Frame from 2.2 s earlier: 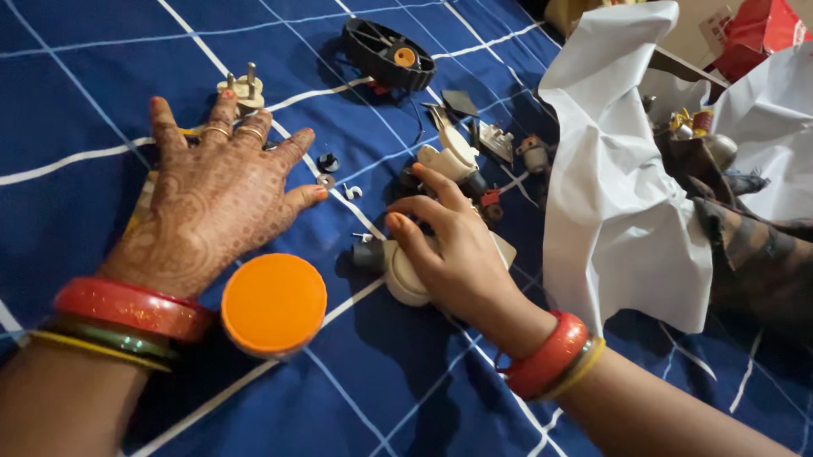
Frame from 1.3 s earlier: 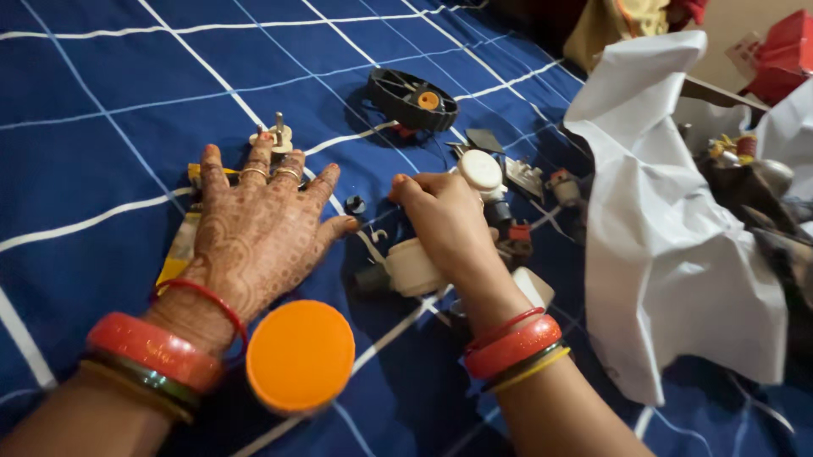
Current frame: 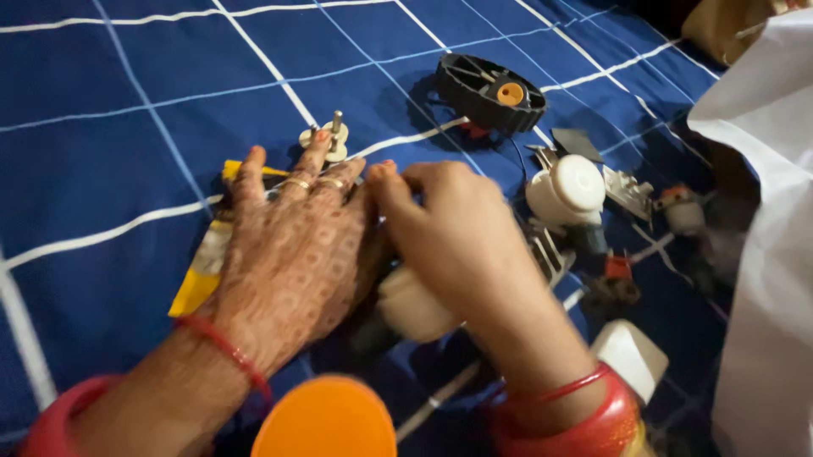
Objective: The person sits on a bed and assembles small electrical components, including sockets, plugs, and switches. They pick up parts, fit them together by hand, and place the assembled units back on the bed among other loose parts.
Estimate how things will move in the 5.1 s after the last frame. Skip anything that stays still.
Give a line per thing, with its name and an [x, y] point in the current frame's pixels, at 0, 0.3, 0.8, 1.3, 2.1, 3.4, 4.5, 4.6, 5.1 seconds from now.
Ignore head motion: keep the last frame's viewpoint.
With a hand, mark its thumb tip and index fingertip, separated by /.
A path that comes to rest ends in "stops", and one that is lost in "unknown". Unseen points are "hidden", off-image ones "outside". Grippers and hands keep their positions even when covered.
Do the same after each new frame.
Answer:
large crumpled white sheet: [769, 228] [769, 228] [769, 228] [769, 228] [769, 228] outside outside outside outside
left hand: [383, 231]/[376, 165] [385, 240]/[381, 164] [381, 250]/[375, 180] [421, 228]/[388, 182] [671, 227]/[597, 169] [808, 267]/[812, 162] [801, 272]/[808, 208] [797, 274]/outside [755, 288]/[812, 217]
right hand: [372, 161]/[394, 205] [484, 216]/[501, 242] [469, 256]/[493, 251] [504, 249]/[520, 230] [531, 255]/[544, 206] outside [787, 248]/outside [784, 253]/outside outside

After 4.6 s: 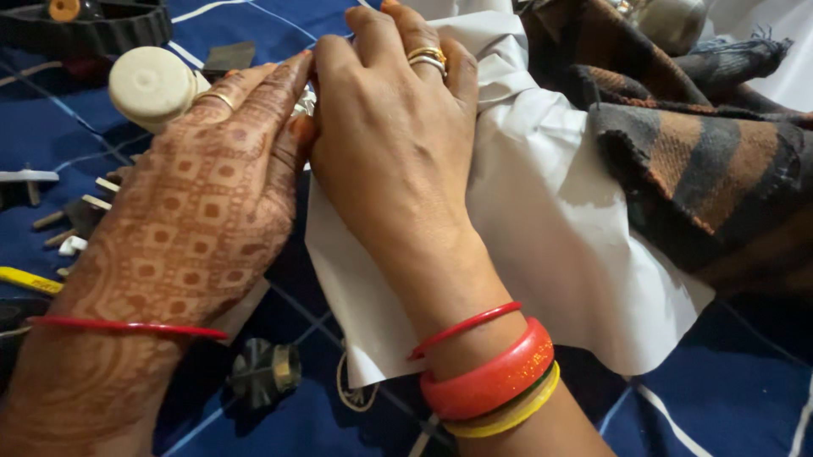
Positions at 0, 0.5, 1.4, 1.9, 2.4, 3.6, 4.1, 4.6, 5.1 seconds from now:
dark and orange plaid cloth: [711, 178] [711, 178] [589, 87] [667, 131] [557, 119] [594, 217] [594, 236] [585, 237] [585, 230]
large crumpled white sheet: [533, 190] [548, 195] [460, 116] [448, 78] outside stops
left hand: [314, 120]/[313, 39] [308, 150]/[313, 51] [373, 149]/[332, 8] [388, 160]/[358, 17] [282, 110]/[295, 62] [289, 173]/[267, 101] [264, 140]/[268, 94] [222, 154]/[226, 117] [235, 189]/[219, 138]
right hand: [340, 104]/[339, 60] [356, 70]/[344, 42] [536, 65]/[594, 43] outside outside [351, 184]/[360, 177] [306, 137]/[316, 122] [296, 124]/[317, 125] [323, 166]/[354, 116]

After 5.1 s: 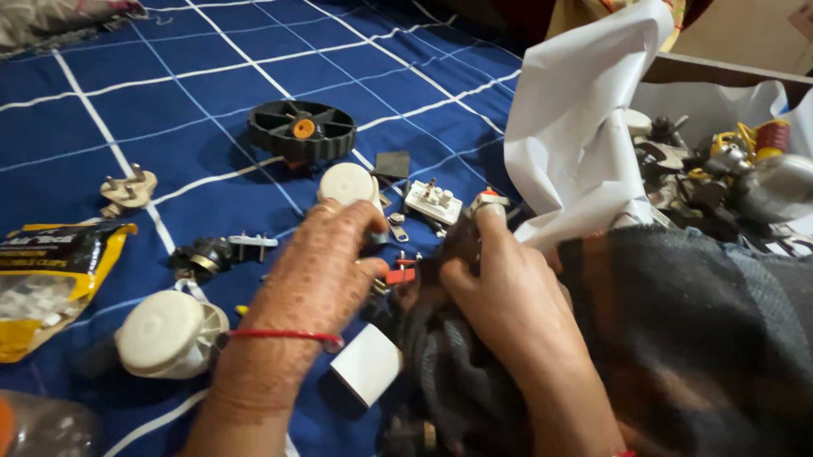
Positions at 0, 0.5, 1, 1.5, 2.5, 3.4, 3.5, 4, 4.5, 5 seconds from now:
dark and orange plaid cloth: [673, 343] [660, 319] [647, 318] [617, 318] [653, 338] [639, 320] [640, 320] [723, 343] stops
small metal terminal piece: hidden hidden hidden hidden [423, 195] [429, 185] [436, 187] [643, 128] hidden hidden
left hand: [379, 269]/[375, 230] [382, 293]/[391, 261] [397, 232]/[387, 227] [404, 192]/[401, 203] [418, 212]/[418, 203] [419, 178]/[424, 195] [423, 179]/[425, 195] [479, 226]/[465, 215] [497, 267]/[487, 237] [403, 238]/[415, 215]
right hand: [453, 263]/[478, 224] [450, 295]/[465, 268] [438, 264]/[453, 235] [427, 220]/[426, 199] [429, 224]/[436, 208] [430, 201]/[442, 181] [436, 200]/[440, 176] [652, 152]/[656, 140] [705, 161]/[647, 134] [400, 238]/[426, 195]

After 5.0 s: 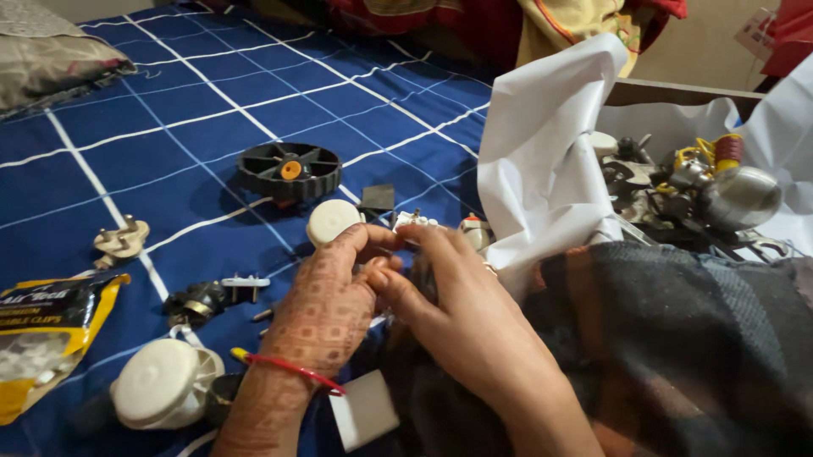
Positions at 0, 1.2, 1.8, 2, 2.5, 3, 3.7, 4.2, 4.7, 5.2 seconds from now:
dark and orange plaid cloth: [648, 349] [619, 349] [606, 352] [608, 351] [597, 363] [608, 370] [593, 376] [592, 378] [600, 376] [588, 379]
red two-pin plug insert: hidden hidden hidden hidden hidden hidden hidden hidden [399, 256] [385, 240]
left hand: [387, 275]/[398, 250] [382, 290]/[382, 273] [389, 269]/[390, 250] [389, 253]/[386, 245] [387, 238]/[398, 250] [386, 236]/[397, 256] [381, 229]/[403, 225] [394, 232]/[415, 230] [395, 236]/[411, 237] [381, 223]/[395, 220]
right hand: [382, 277]/[405, 232] [432, 274]/[425, 236] [413, 252]/[425, 228] [408, 249]/[412, 222] [397, 254]/[402, 235] [394, 258]/[400, 238] [409, 255]/[408, 235] [406, 247]/[412, 233] [430, 239]/[442, 229] [427, 242]/[440, 205]

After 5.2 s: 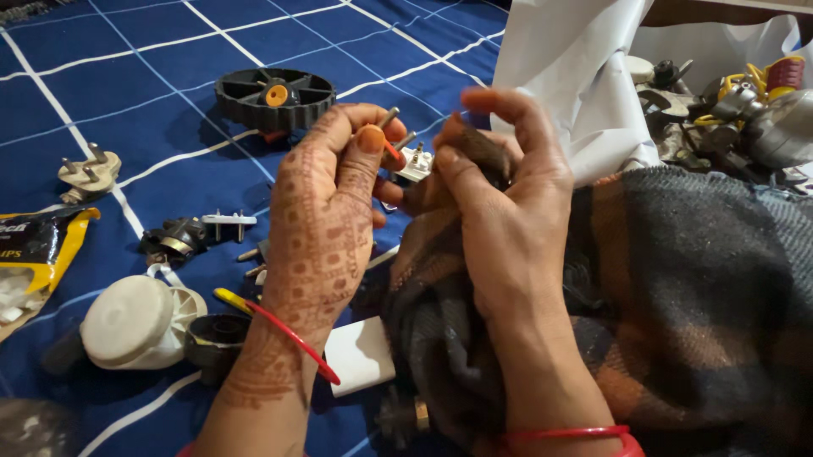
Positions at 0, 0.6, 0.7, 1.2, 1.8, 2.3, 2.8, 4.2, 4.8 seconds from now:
dark and orange plaid cloth: [629, 305] [645, 298] [653, 290] [598, 256] [651, 240] [692, 277] [651, 280] [647, 282] [659, 286]
red two-pin plug insert: [393, 147] [449, 115] [512, 91] [679, 46] hidden hidden hidden hidden hidden
left hand: [388, 131]/[404, 132] [434, 139]/[404, 86] [438, 145]/[407, 98] [470, 167]/[455, 131] [458, 161]/[441, 127] [381, 186]/[365, 179] [366, 250]/[361, 224] [396, 150]/[395, 159] [399, 149]/[405, 122]
right hand: [442, 153]/[459, 109] [483, 122]/[468, 121] [534, 109]/[514, 97] [670, 89]/[642, 68] [727, 68]/[682, 51] [466, 189]/[471, 154] [444, 213]/[437, 148] [429, 144]/[437, 125] [423, 146]/[415, 135]

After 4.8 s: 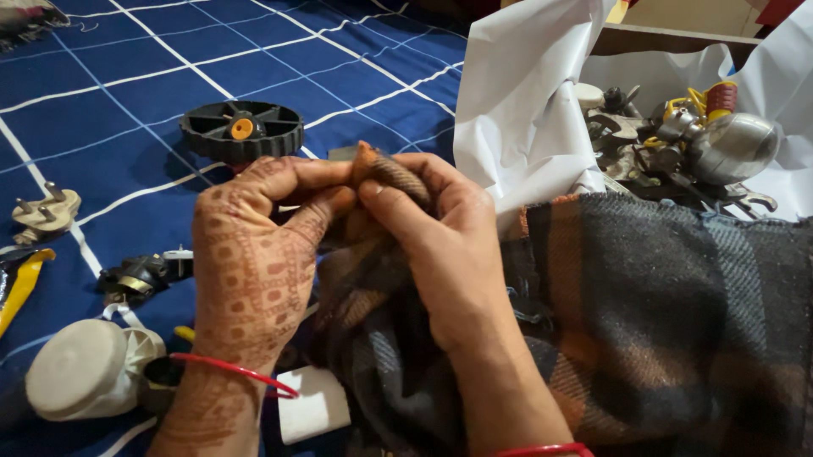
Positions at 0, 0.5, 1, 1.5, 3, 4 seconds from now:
dark and orange plaid cloth: [597, 317] [582, 324] [578, 317] [574, 318] [655, 339] [626, 310]
small metal screw: hidden hidden [344, 183] [377, 180] hidden hidden
left hand: [348, 188]/[354, 162] [347, 179]/[355, 186] [336, 168]/[348, 173] [339, 169]/[359, 166] [433, 232]/[412, 210] [322, 221]/[320, 198]
right hand: [371, 185]/[364, 173] [372, 184]/[371, 169] [370, 189]/[366, 177] [372, 192]/[383, 128] [631, 121]/[692, 94] [356, 290]/[396, 259]

